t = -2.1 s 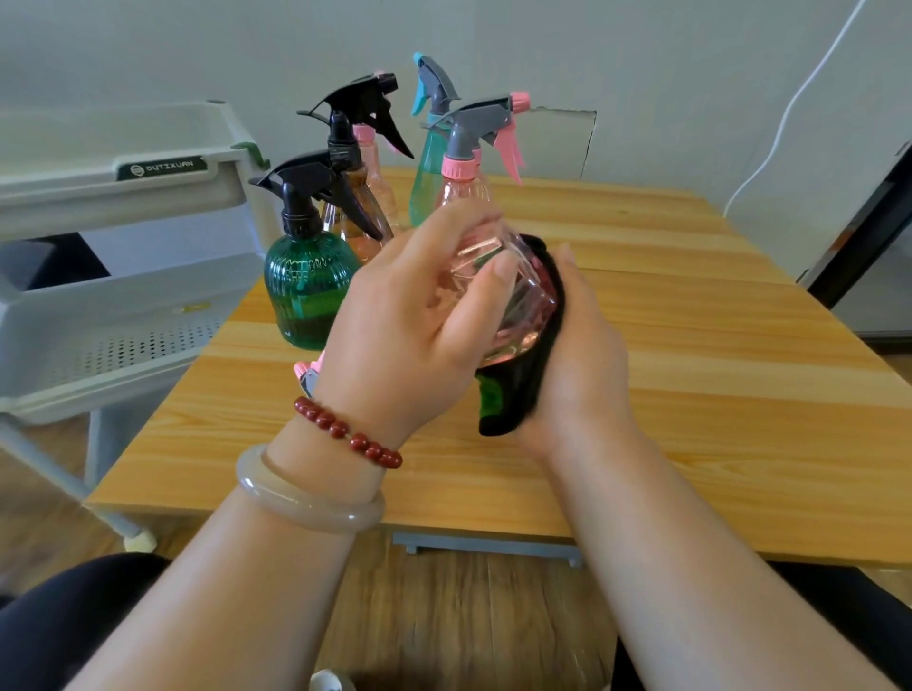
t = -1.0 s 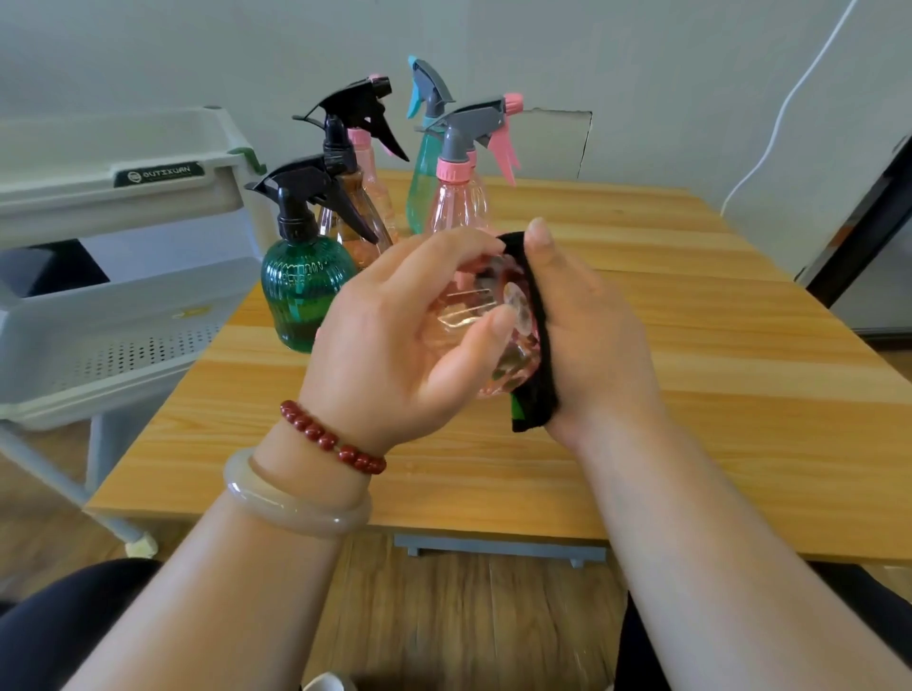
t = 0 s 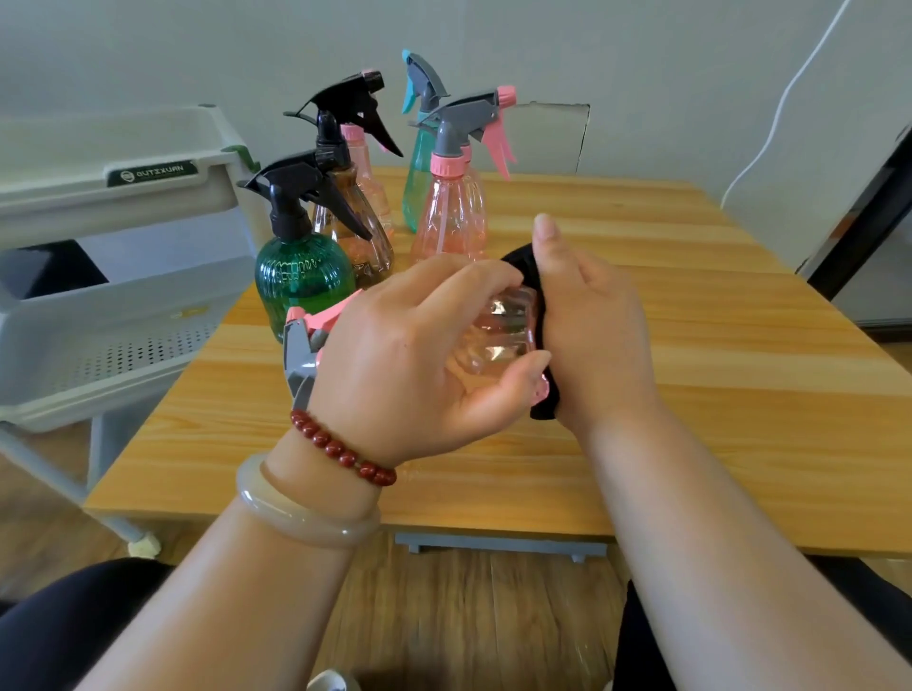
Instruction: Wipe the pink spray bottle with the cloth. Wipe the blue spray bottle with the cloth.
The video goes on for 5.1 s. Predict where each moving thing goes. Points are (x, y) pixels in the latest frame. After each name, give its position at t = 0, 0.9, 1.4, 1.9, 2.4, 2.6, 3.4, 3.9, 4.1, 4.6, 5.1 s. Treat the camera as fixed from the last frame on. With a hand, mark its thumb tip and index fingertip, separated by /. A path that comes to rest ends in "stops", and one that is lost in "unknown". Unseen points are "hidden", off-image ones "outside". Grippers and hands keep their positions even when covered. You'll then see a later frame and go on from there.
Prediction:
pink spray bottle with grey head: (463, 339) (428, 315) (431, 318) (423, 333) (437, 305) (468, 288) (417, 235) (423, 267) (431, 259) stops
green cloth with black edging: (542, 335) (484, 339) (497, 349) (498, 371) (536, 333) (573, 351) (530, 342) (526, 345) (531, 338) (549, 307) (560, 212)
left hand: (536, 333)/(507, 273) (475, 272)/(452, 232) (480, 276)/(456, 235) (451, 286)/(459, 243) (473, 251)/(459, 210) (438, 223)/(426, 189) (473, 246)/(448, 286) (451, 302)/(403, 255) (450, 299)/(392, 232) (416, 241)/(414, 218) (404, 51)/(417, 71)
right hand: (535, 214)/(519, 307) (490, 276)/(464, 225) (499, 263)/(461, 236) (445, 302)/(431, 260) (457, 351)/(470, 253) (519, 323)/(518, 237) (453, 385)/(478, 261) (490, 349)/(485, 290) (498, 334)/(498, 282) (514, 290)/(527, 251) (524, 194)/(535, 168)

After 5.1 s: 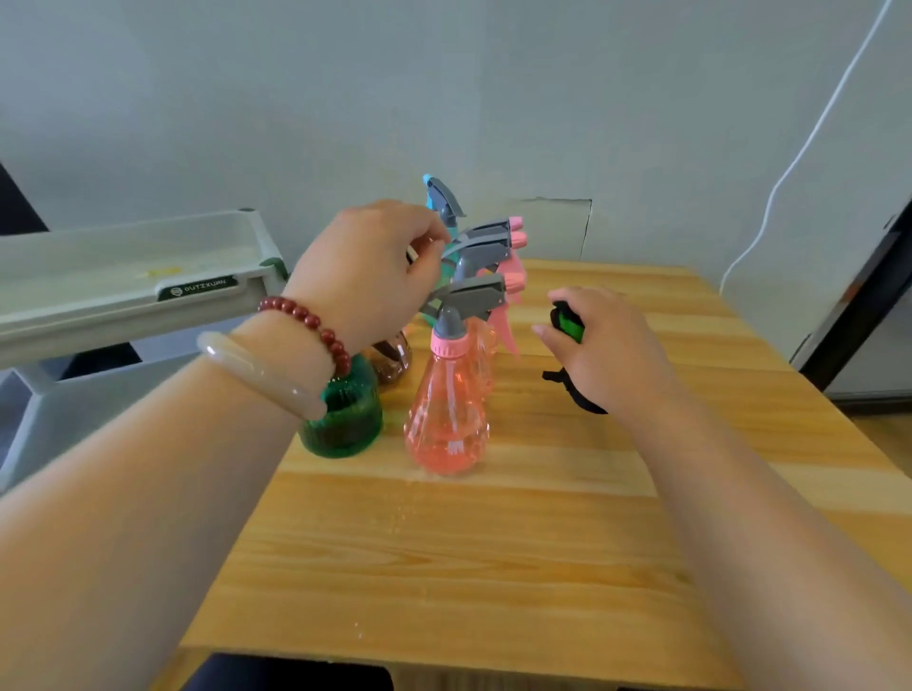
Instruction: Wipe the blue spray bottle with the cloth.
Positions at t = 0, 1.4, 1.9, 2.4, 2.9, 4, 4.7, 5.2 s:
blue spray bottle with grey head: (447, 259) (437, 237) (517, 115) (585, 78) (626, 251) (552, 439) (566, 516) (570, 525)
green cloth with black edging: (569, 336) (554, 293) (596, 225) (647, 197) (703, 298) (675, 402) (586, 407) (594, 381)
left hand: (432, 225)/(442, 233) (448, 200)/(422, 193) (530, 4)/(513, 10) outside (713, 91)/(682, 89) (581, 350)/(545, 302) (587, 354)/(600, 319) (590, 359)/(617, 329)
right hand: (536, 321)/(545, 294) (536, 278)/(544, 254) (576, 198)/(589, 170) (590, 161)/(636, 104) (606, 283)/(631, 230) (657, 366)/(651, 333) (602, 371)/(620, 300) (592, 382)/(619, 305)

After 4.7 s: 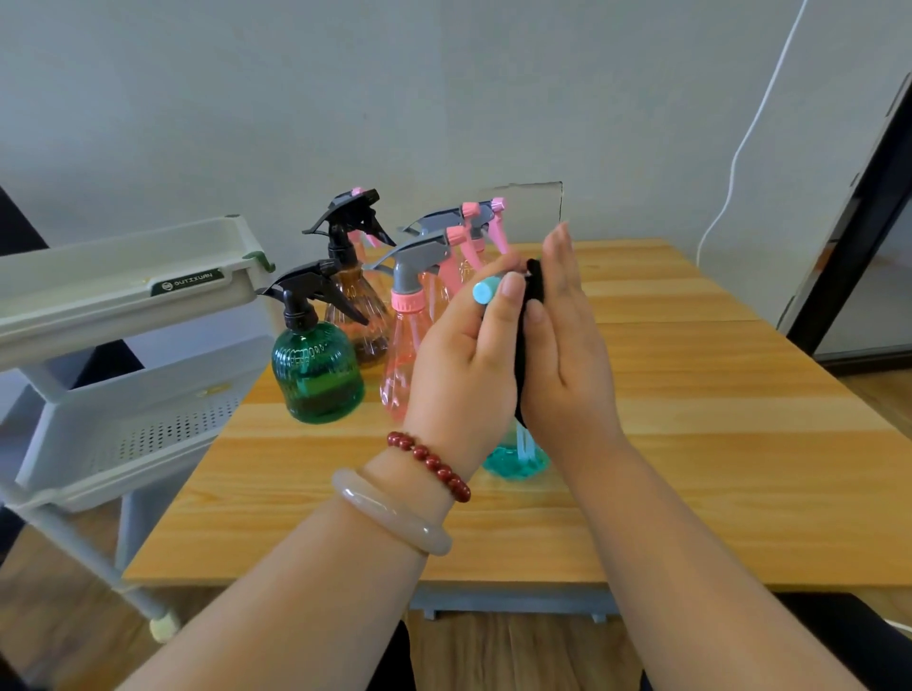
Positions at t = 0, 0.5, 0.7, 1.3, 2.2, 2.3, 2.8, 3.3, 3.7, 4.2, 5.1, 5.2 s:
blue spray bottle with grey head: (516, 435) (520, 442) (516, 443) (513, 445) (523, 371) (519, 374) (519, 377) (507, 454) (509, 385) (496, 399) (519, 379) (509, 382)
green cloth with black edging: (524, 335) (523, 305) (524, 323) (517, 325) (573, 350) (557, 337) (535, 340) (519, 319) (529, 347) (514, 354) (571, 331) (534, 339)
left hand: (506, 274)/(524, 250) (510, 279)/(537, 256) (506, 277)/(534, 255) (503, 279)/(532, 258) (504, 276)/(538, 277) (509, 275)/(537, 277) (515, 279)/(544, 266) (509, 282)/(538, 271) (505, 272)/(541, 286) (511, 265)/(538, 280) (504, 272)/(511, 266) (505, 272)/(512, 266)
right hand: (531, 297)/(547, 237) (520, 305)/(538, 235) (529, 303)/(544, 237) (522, 307)/(538, 240) (603, 302)/(614, 269) (585, 287)/(595, 240) (551, 308)/(570, 244) (521, 323)/(540, 255) (543, 320)/(565, 257) (536, 336)/(551, 270) (618, 263)/(577, 283) (563, 255)/(538, 283)

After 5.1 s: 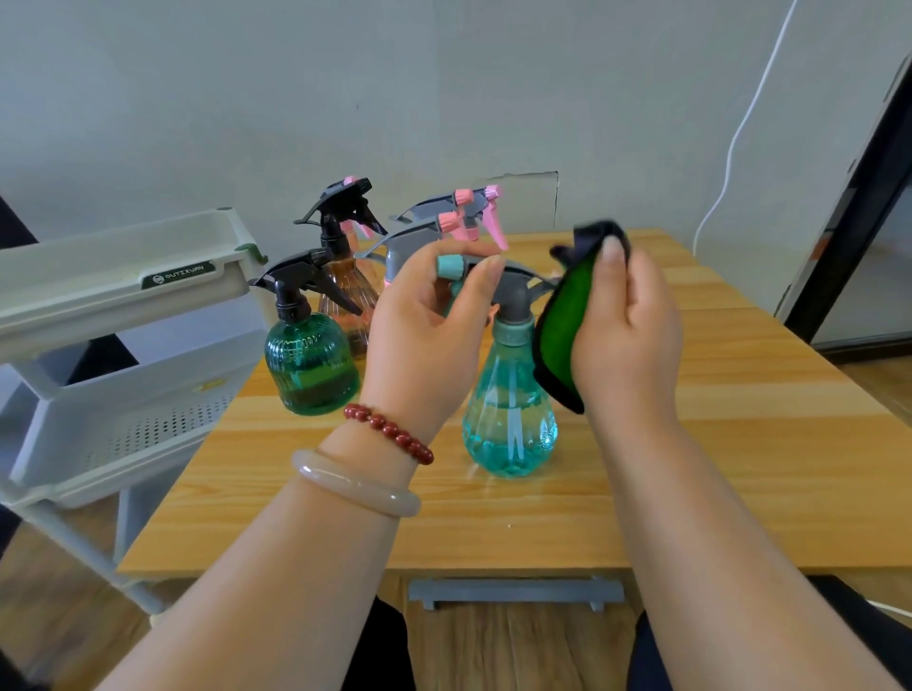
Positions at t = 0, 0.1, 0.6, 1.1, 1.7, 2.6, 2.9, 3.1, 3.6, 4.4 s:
blue spray bottle with grey head: (512, 365) (501, 367) (515, 367) (518, 395) (489, 448) (493, 388) (490, 372) (489, 370) (486, 368) (472, 357)
green cloth with black edging: (564, 316) (526, 324) (577, 309) (560, 338) (491, 336) (523, 322) (545, 331) (531, 325) (549, 331) (559, 321)
left hand: (495, 256)/(502, 249) (496, 256)/(503, 249) (497, 265)/(484, 239) (515, 297)/(490, 253) (478, 288)/(501, 246) (503, 269)/(520, 248) (496, 271)/(514, 251) (496, 271)/(511, 248) (501, 333)/(485, 304) (464, 323)/(467, 308)
right hand: (611, 246)/(570, 268) (554, 238)/(530, 268) (627, 229)/(580, 270) (588, 258)/(556, 313) (502, 280)/(496, 220) (554, 238)/(540, 203) (584, 237)/(538, 272) (567, 213)/(522, 274) (600, 246)/(569, 253) (590, 267)/(566, 246)

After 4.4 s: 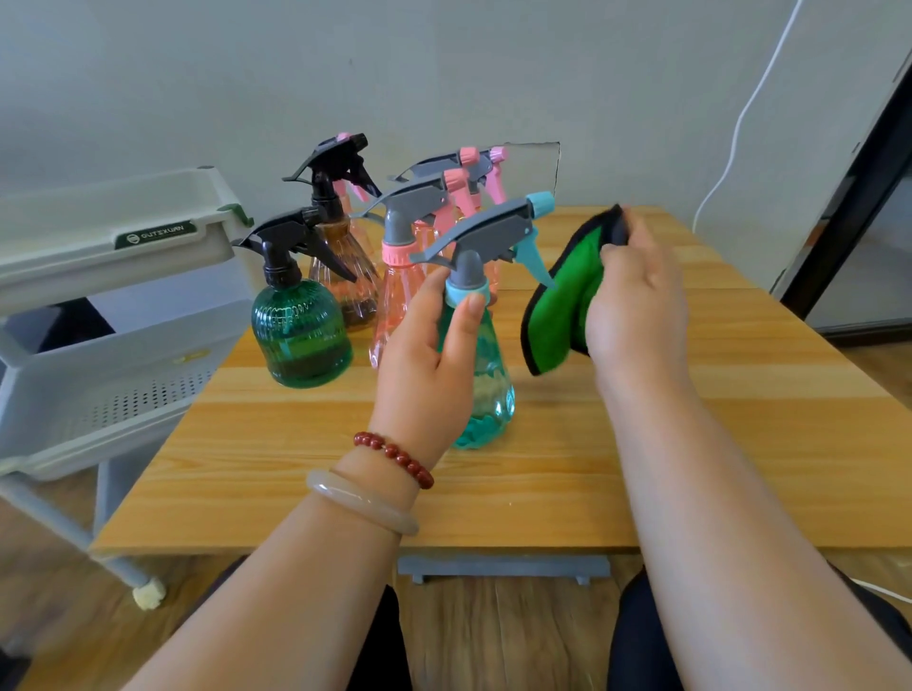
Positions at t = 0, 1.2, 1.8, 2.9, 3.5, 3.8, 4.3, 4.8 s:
blue spray bottle with grey head: (477, 328) (474, 328) (474, 327) (449, 318) (436, 326) (447, 323) (440, 325) (451, 321)
green cloth with black edging: (570, 292) (530, 323) (528, 330) (522, 370) (456, 327) (493, 330) (453, 315) (480, 356)
left hand: (471, 290)/(472, 275) (472, 294)/(476, 276) (468, 298)/(482, 297) (447, 296)/(418, 249) (431, 311)/(440, 259) (430, 311)/(433, 260) stops
right hand: (608, 234)/(581, 212) (517, 269)/(517, 251) (531, 269)/(525, 281) (514, 355)/(508, 345) (460, 344)/(450, 294) (499, 327)/(481, 287) (464, 332)/(471, 264) (483, 350)/(463, 297)

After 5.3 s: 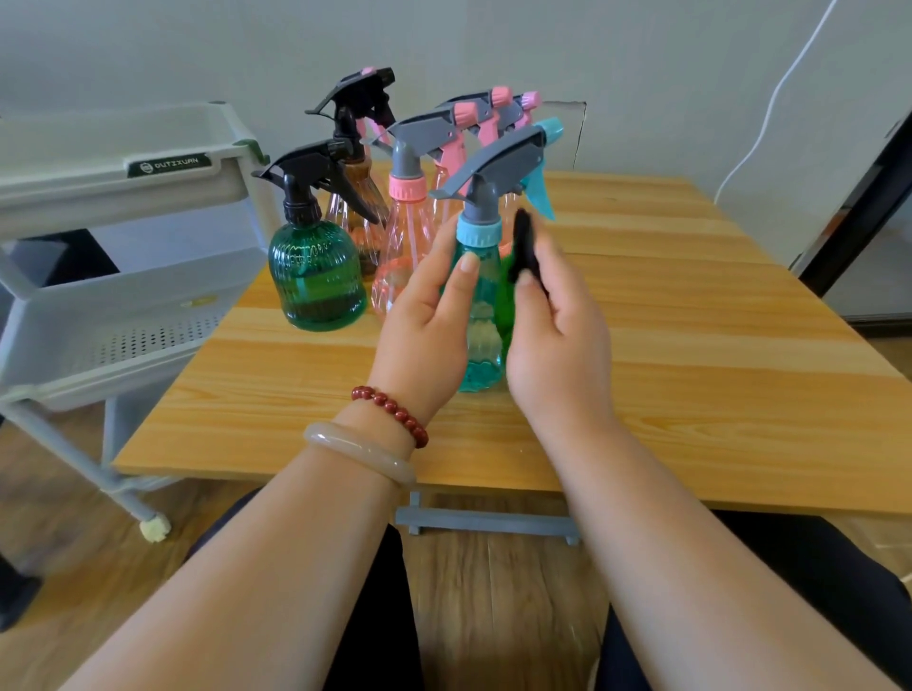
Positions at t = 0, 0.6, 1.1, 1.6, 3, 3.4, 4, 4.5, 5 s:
green cloth with black edging: (516, 274) (486, 299) (508, 287) (527, 318) (534, 333) (528, 332) (522, 309) (522, 331) (516, 297)
left hand: (468, 257)/(464, 205) (459, 255)/(460, 203) (471, 261)/(470, 211) (501, 269)/(481, 248) (489, 282)/(475, 248) (500, 281)/(491, 261) (482, 279)/(468, 240) (480, 278)/(469, 247) (477, 279)/(468, 255)
right hand: (522, 274)/(512, 215) (498, 315)/(494, 249) (521, 282)/(511, 216) (536, 296)/(500, 250) (533, 297)/(500, 257) (527, 299)/(496, 254) (522, 284)/(491, 232) (523, 296)/(494, 262) (517, 269)/(500, 204)

